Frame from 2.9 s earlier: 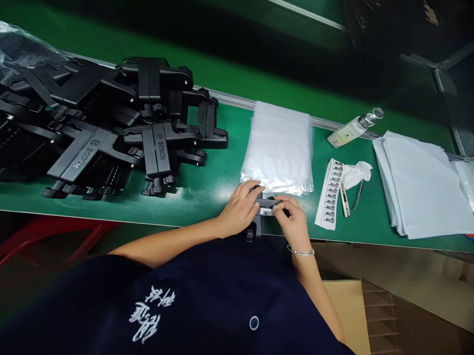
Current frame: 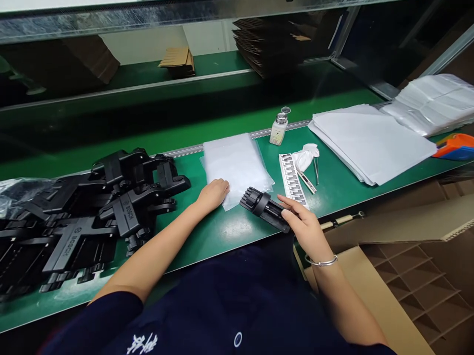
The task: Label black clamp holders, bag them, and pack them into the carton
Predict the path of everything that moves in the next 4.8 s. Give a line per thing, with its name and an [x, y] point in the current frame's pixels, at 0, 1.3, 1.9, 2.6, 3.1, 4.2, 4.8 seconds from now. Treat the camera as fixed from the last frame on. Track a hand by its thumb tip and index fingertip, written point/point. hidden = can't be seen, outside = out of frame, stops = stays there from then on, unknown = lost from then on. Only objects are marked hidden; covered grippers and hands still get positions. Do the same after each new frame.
black clamp holder: [267, 209] hidden [314, 227] [308, 227] [315, 222] [260, 215] [258, 217]
clear plastic bag: [237, 172] [229, 177] [234, 199] [234, 196] [237, 195] [227, 196] [225, 198]
left hand: [227, 191]/[227, 191] [220, 180]/[220, 184] [264, 231]/[268, 211] [235, 188]/[239, 192] [268, 230]/[274, 211] [243, 206]/[248, 203] [238, 206]/[242, 209]

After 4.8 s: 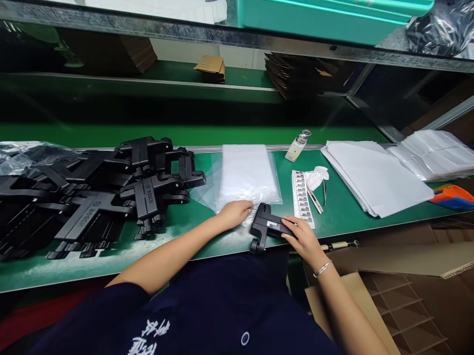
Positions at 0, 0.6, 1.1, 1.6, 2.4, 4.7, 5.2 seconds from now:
black clamp holder: [269, 225] [270, 207] [257, 210] [247, 194] [248, 231] hidden hidden
black clamp holder: hidden hidden hidden hidden hidden outside [2, 219]
clear plastic bag: [241, 200] [248, 200] [242, 203] [246, 195] [256, 216] hidden hidden
left hand: [250, 210]/[252, 215] [259, 214]/[258, 220] [274, 196]/[271, 203] [289, 218]/[286, 224] [255, 212]/[255, 196] [146, 189]/[154, 182] outside
right hand: [284, 234]/[280, 220] [275, 217]/[277, 207] [266, 217]/[265, 206] [266, 205]/[260, 192] [316, 237]/[317, 205] unknown

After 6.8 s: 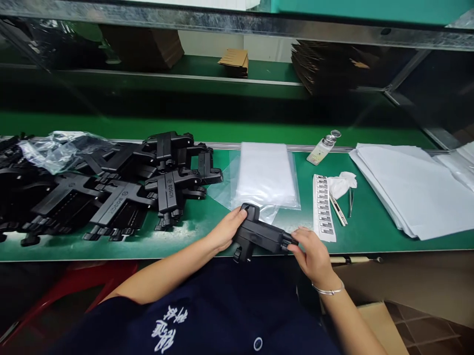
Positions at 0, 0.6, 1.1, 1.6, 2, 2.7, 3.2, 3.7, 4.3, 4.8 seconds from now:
black clamp holder: [261, 235] [272, 239] [255, 237] [255, 227] [257, 226] [262, 221] [250, 213] [261, 217] [275, 237] [274, 227]
left hand: [248, 209]/[253, 211] [249, 263]/[251, 253] [233, 227]/[240, 207] [241, 237]/[238, 209] [237, 203]/[246, 205] [243, 213]/[246, 198] [229, 192]/[239, 195] [240, 192]/[250, 194] [268, 207]/[273, 204] [249, 229]/[254, 192]
right hand: [289, 247]/[291, 232] [286, 249]/[294, 230] [290, 254]/[286, 239] [291, 229]/[288, 244] [283, 230]/[281, 227] [288, 220]/[285, 231] [287, 228]/[272, 237] [285, 227]/[286, 207] [289, 223]/[274, 225] [300, 247]/[299, 219]

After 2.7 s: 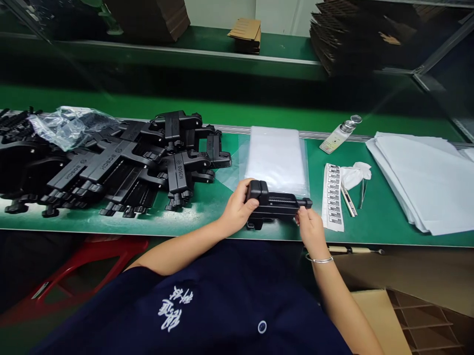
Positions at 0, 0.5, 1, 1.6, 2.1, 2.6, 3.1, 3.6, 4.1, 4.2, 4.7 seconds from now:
black clamp holder: [274, 206] [263, 197] [273, 202] [286, 222] [287, 213] [274, 215] [274, 210] [269, 190] [271, 189] [271, 189] [277, 192]
strip of barcode labels: [333, 197] [333, 197] [333, 197] [333, 197] [333, 197] [333, 197] [333, 197] [332, 198] [326, 202] stops
small barcode label: hidden hidden hidden hidden hidden hidden hidden hidden [336, 218] [334, 219] [311, 213]
left hand: [257, 197]/[257, 183] [241, 175]/[250, 180] [253, 176]/[261, 179] [283, 192]/[286, 189] [262, 212]/[266, 177] [260, 196]/[266, 209] [274, 190]/[276, 199] [265, 179]/[262, 166] [334, 220]/[333, 217] [333, 218]/[331, 217] [286, 191]/[292, 180]
right hand: [299, 207]/[295, 218] [299, 215]/[282, 223] [297, 213]/[298, 195] [300, 210]/[283, 211] [313, 233]/[311, 206] [300, 220]/[298, 218] [297, 226]/[302, 209] [337, 223]/[343, 230] [344, 223]/[340, 220] [344, 225]/[339, 221] [320, 231]/[318, 216]

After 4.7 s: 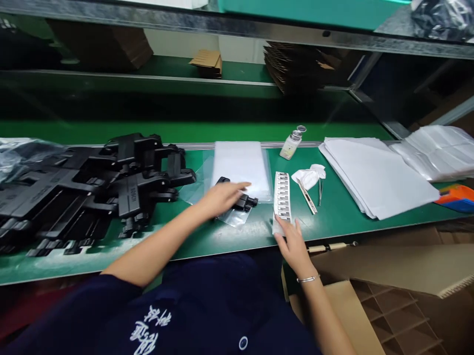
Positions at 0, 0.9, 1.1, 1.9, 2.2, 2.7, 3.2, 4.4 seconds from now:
black clamp holder: [236, 200] [231, 213] [229, 213] [228, 213] [229, 214] [229, 214] [229, 215] [239, 214]
small barcode label: [271, 216] [236, 214] [235, 214] [233, 214] [234, 215] [233, 215] [234, 215] [243, 216]
left hand: [244, 198]/[250, 187] [224, 212]/[232, 201] [223, 212]/[232, 201] [222, 214]/[230, 200] [223, 220]/[230, 203] [223, 220]/[231, 202] [223, 222]/[232, 208] [207, 191]/[215, 187]
right hand: [280, 232]/[278, 218] [241, 208]/[241, 215] [240, 209]/[241, 215] [240, 209]/[240, 216] [240, 209]/[240, 216] [240, 210]/[239, 216] [238, 210]/[239, 216] [256, 221]/[255, 201]

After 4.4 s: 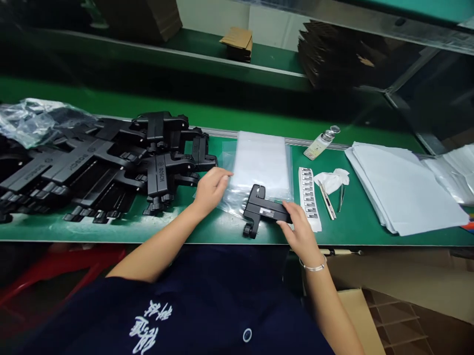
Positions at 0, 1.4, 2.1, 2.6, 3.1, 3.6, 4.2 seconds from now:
black clamp holder: [263, 209] [329, 209] [292, 238] [274, 232] [282, 203] [282, 194] [257, 221]
clear plastic bag: [248, 187] [256, 207] [245, 205] [234, 216] [259, 192] [269, 195] [272, 234]
small barcode label: [267, 212] hidden hidden [282, 232] [283, 203] hidden hidden
left hand: [233, 181]/[240, 178] [268, 222]/[265, 223] [247, 207]/[246, 213] [246, 221]/[244, 229] [262, 205]/[262, 210] [284, 203]/[281, 209] [264, 219]/[282, 208]
right hand: [279, 219]/[280, 199] [332, 229]/[326, 221] [302, 248]/[304, 228] [286, 242]/[288, 225] [285, 219]/[293, 208] [287, 211]/[294, 201] [268, 232]/[254, 218]

